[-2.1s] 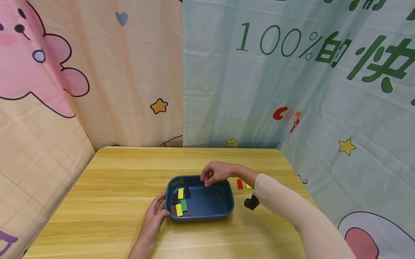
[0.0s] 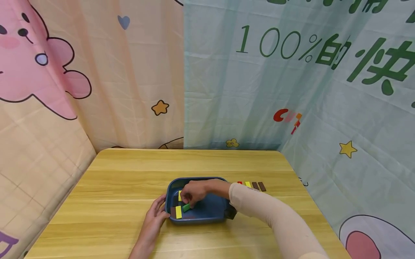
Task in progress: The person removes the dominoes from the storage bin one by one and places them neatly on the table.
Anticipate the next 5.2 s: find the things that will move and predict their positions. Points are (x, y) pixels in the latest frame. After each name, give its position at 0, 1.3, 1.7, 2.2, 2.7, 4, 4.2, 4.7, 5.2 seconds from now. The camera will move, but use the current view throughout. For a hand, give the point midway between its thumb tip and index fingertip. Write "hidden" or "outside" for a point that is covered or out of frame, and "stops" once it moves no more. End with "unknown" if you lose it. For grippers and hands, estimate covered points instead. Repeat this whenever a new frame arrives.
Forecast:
green domino: (186, 207) (205, 179) (223, 177) (239, 189) (242, 198) stops
right hand: (187, 207) (204, 182) (223, 180) (239, 193) (243, 202) (238, 190) (233, 185) (215, 183) (194, 189)

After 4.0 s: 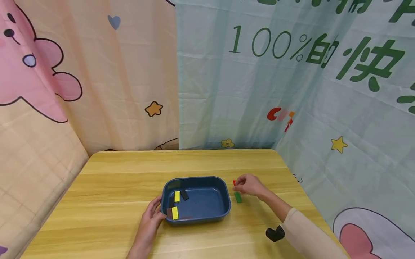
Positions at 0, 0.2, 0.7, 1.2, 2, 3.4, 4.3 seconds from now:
black domino: (184, 195) (184, 195) (184, 195) (184, 195) (183, 196) (184, 192) (207, 185)
right hand: (234, 188) (230, 184) (212, 182) (190, 189) (182, 198) (181, 196) (204, 185)

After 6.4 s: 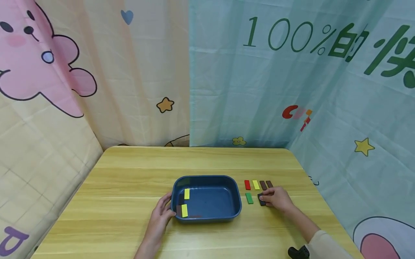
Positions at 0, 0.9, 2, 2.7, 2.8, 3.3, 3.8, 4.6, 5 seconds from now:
right hand: (260, 199) (259, 195) (233, 178) (214, 176) (211, 176) (197, 181) (185, 193) (183, 197) (185, 198)

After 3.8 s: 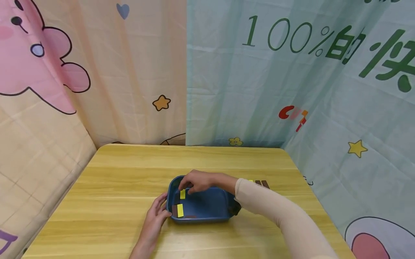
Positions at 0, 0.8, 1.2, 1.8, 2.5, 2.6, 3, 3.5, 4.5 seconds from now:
yellow domino: (183, 194) (184, 195) (182, 195) (188, 190) (196, 187) (198, 186) (213, 177) (229, 179) (263, 198)
right hand: (181, 193) (180, 197) (181, 198) (187, 192) (195, 188) (196, 186) (209, 177) (227, 178) (262, 198)

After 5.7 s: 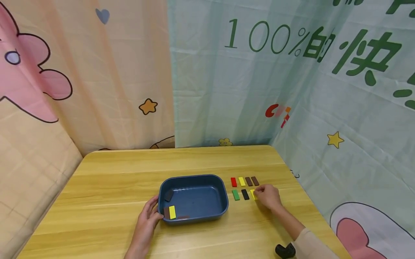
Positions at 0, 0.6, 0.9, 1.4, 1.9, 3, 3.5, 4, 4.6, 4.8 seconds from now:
right hand: (255, 193) (250, 188) (246, 185) (233, 181) (222, 179) (188, 183) (174, 191) (167, 198) stops

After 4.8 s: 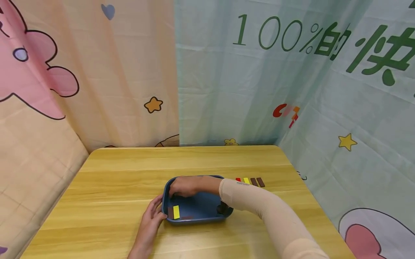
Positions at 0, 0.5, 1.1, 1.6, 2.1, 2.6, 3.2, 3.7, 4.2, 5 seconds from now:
black domino: (174, 196) (178, 189) (182, 188) (197, 184) (212, 182) (229, 182) (255, 187) (267, 194) stops
right hand: (169, 199) (174, 193) (180, 191) (192, 184) (207, 180) (226, 180) (253, 185) (265, 191) (265, 193) (260, 184)

